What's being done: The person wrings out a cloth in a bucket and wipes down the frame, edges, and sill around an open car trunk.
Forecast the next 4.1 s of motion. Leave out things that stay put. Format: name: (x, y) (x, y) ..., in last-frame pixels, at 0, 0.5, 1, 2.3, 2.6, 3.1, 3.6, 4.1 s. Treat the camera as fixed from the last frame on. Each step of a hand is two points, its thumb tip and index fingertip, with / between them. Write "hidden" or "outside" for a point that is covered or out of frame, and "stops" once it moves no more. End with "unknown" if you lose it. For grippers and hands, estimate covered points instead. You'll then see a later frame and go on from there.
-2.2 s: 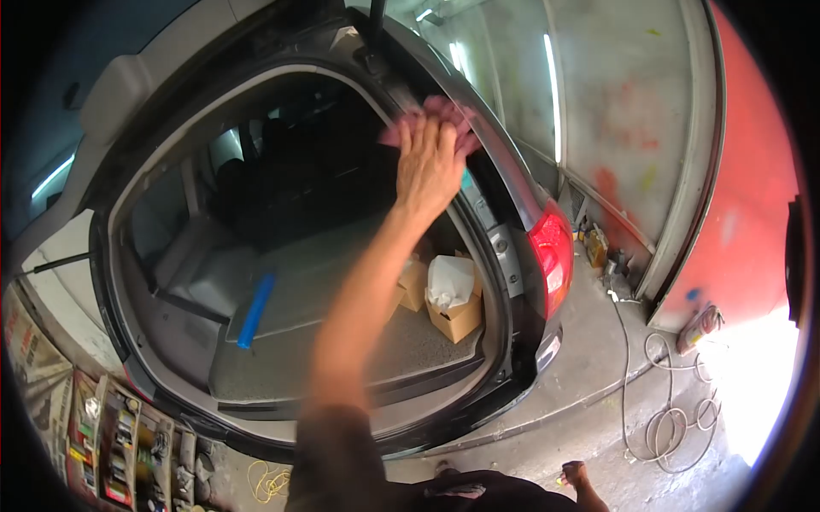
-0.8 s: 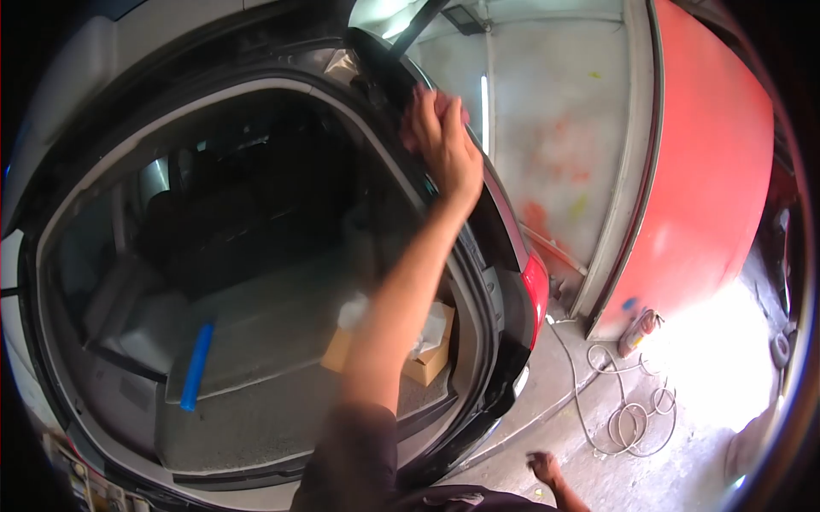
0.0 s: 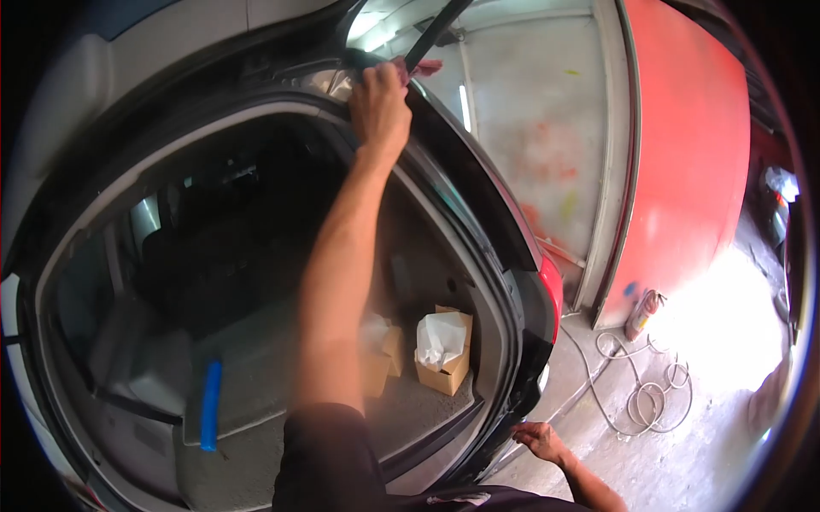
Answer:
pink cloth: (405, 70) (517, 1) (428, 115) (440, 138) (438, 142) (431, 143) (411, 131) (409, 126)
left hand: (403, 89)/(391, 78) outside (433, 124)/(436, 99) (394, 53)/(390, 58) (383, 80)/(374, 81) (374, 90)/(361, 90) (355, 74)/(347, 74) (347, 51)/(340, 52)
right hand: (519, 436)/(514, 431) (499, 401)/(487, 390) (494, 139)/(502, 104) (413, 70)/(409, 69) (464, 126)/(459, 100) (464, 147)/(451, 136) (444, 137)/(432, 122) (427, 99)/(407, 85)

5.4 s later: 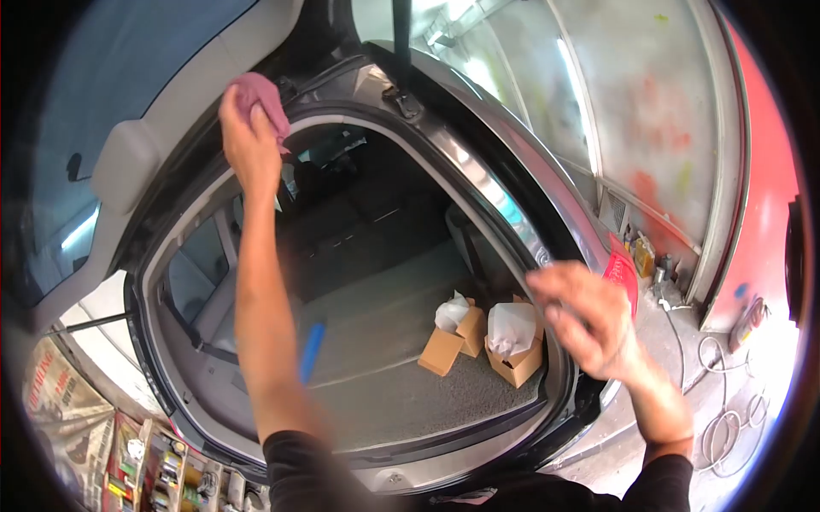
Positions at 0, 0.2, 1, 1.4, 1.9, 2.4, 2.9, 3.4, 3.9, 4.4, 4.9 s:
pink cloth: (260, 105) (329, 95) (367, 106) (397, 122) (410, 137) (393, 115) (422, 124) (462, 121) (444, 135) (459, 142) (517, 221)
left hand: (266, 108)/(260, 93) (334, 87)/(336, 91) (372, 93)/(368, 86) (394, 116)/(389, 108) (405, 121)/(398, 107) (386, 87)/(385, 62) (425, 130)/(420, 112) (453, 84)/(417, 90) (455, 73)/(420, 91) (460, 112)/(429, 106) (552, 243)/(542, 231)
right hand: (556, 313)/(537, 277) (559, 348)/(546, 332) (534, 399)/(518, 390) (543, 397)/(529, 393) (559, 403)/(547, 400) (548, 400)/(535, 400) (518, 417)/(507, 416) (528, 416)/(517, 416) (554, 428)/(546, 424) (575, 432)/(566, 428) (560, 440)/(550, 436)

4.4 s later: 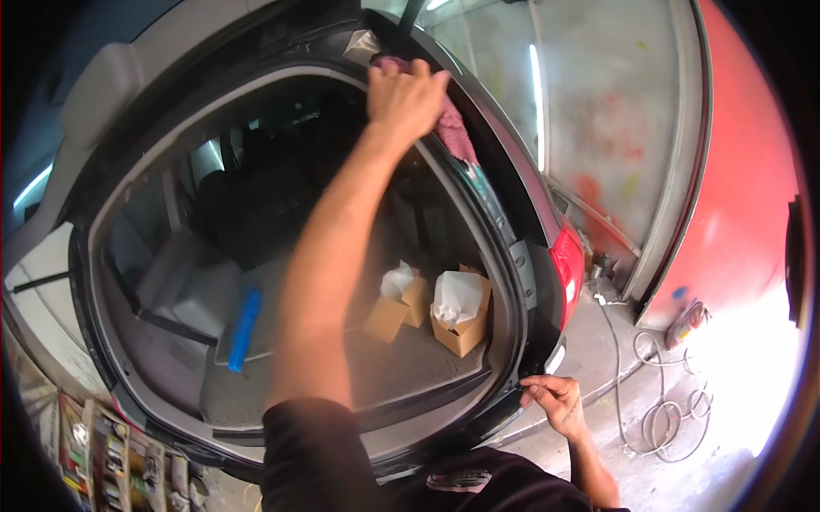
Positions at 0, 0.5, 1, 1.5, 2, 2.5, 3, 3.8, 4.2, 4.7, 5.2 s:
pink cloth: (438, 109) (482, 185) (400, 88) (279, 51) (242, 39) (129, 129) (204, 68) (250, 41) (265, 48) (293, 24) (347, 29)
left hand: (446, 83)/(417, 73) (512, 208)/(504, 196) (408, 78)/(401, 67) (273, 45)/(273, 42) (265, 16)/(243, 23) (140, 98)/(139, 104) (214, 42)/(214, 46) (259, 19)/(267, 20) (255, 45)/(258, 42) (288, 26)/(281, 20) (334, 25)/(320, 34)
right hand: (534, 385)/(524, 383) (520, 394)/(508, 392) (515, 387)/(506, 386) (481, 382)/(472, 380) (500, 375)/(490, 373) (486, 382)/(482, 378) (463, 390)/(454, 385) (488, 380)/(480, 382) (478, 385)/(469, 384) (480, 392)/(472, 393) (479, 374)/(470, 374)

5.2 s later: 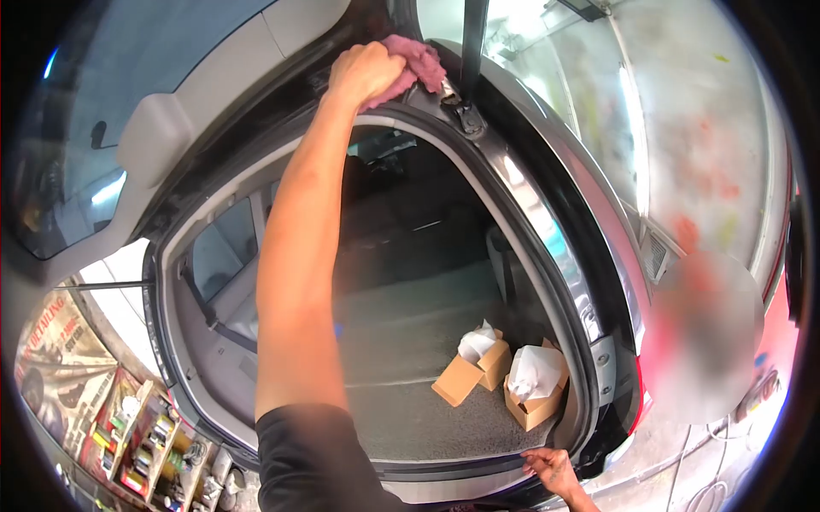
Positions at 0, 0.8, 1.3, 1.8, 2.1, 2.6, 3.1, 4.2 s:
pink cloth: (410, 67) outside (405, 1) outside (459, 88) (584, 340) (587, 487) (607, 429)
left hand: (392, 62)/(380, 73) outside outside outside (470, 84)/(461, 64) (613, 369)/(607, 367) (593, 467)/(596, 462) (626, 424)/(612, 402)
right hand: (533, 461)/(525, 458) (524, 470)/(515, 468) (537, 477)/(527, 474) (512, 476)/(505, 473) (526, 485)/(519, 480) (524, 502)/(520, 495) outside outside

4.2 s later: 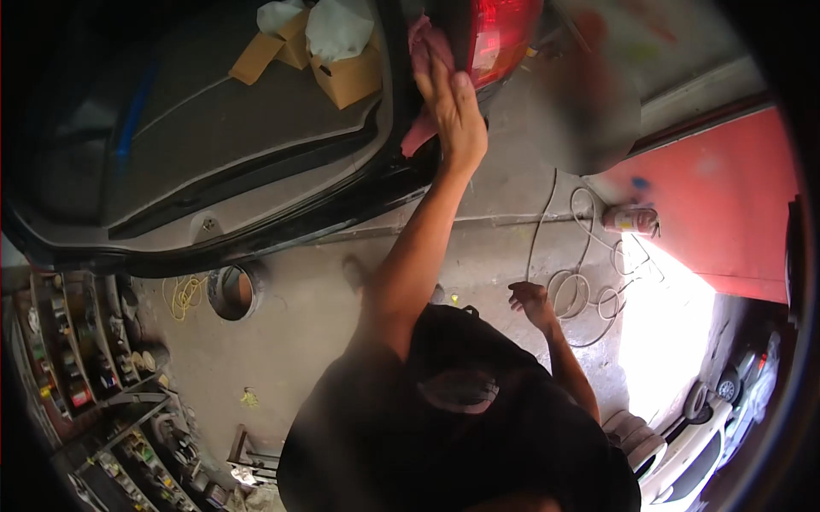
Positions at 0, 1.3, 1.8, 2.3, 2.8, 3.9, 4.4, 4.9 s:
pink cloth: (429, 74) (419, 144) (413, 162) (441, 137) (434, 147) (298, 227) (391, 181) (392, 194)
left hand: (459, 67)/(439, 42) (420, 147)/(413, 135) (419, 176)/(409, 158) (445, 138)/(429, 128) (442, 146)/(434, 139) (317, 220)/(310, 214) (391, 199)/(389, 178) (394, 212)/(399, 193)
right hand: (517, 286)/(510, 285) (499, 312)/(497, 309) (515, 321)/(512, 317) (505, 310)/(501, 307) (505, 307)/(501, 305) (499, 311)/(495, 310) (500, 327)/(497, 326) (485, 327)/(481, 324)

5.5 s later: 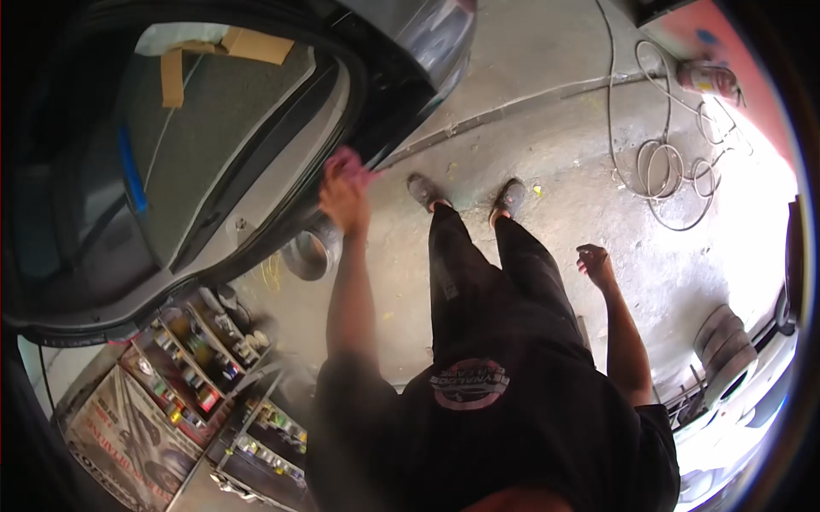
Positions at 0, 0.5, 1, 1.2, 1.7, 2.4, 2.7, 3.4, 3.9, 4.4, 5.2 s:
pink cloth: (348, 170) (403, 107) (400, 181) (376, 132) (231, 275) (241, 273) (255, 254) (417, 92) (315, 198) (222, 272) (201, 301)
left hand: (358, 172)/(341, 161) (422, 121)/(411, 97) (406, 181)/(396, 170) (380, 149)/(368, 131) (219, 274)/(227, 268) (242, 269)/(241, 264) (269, 238)/(255, 244) (448, 118)/(443, 102) (321, 203)/(298, 202) (223, 272)/(212, 275) (207, 292)/(201, 296)
right hand: (582, 254)/(577, 251) (579, 243)/(574, 240) (534, 252)/(533, 249) (504, 251)/(501, 246) (459, 235)/(461, 232) (406, 226)/(407, 221) (454, 239)/(451, 236) (563, 244)/(560, 238) (501, 199)/(498, 195) (373, 255)/(375, 253) (309, 269)/(316, 264)

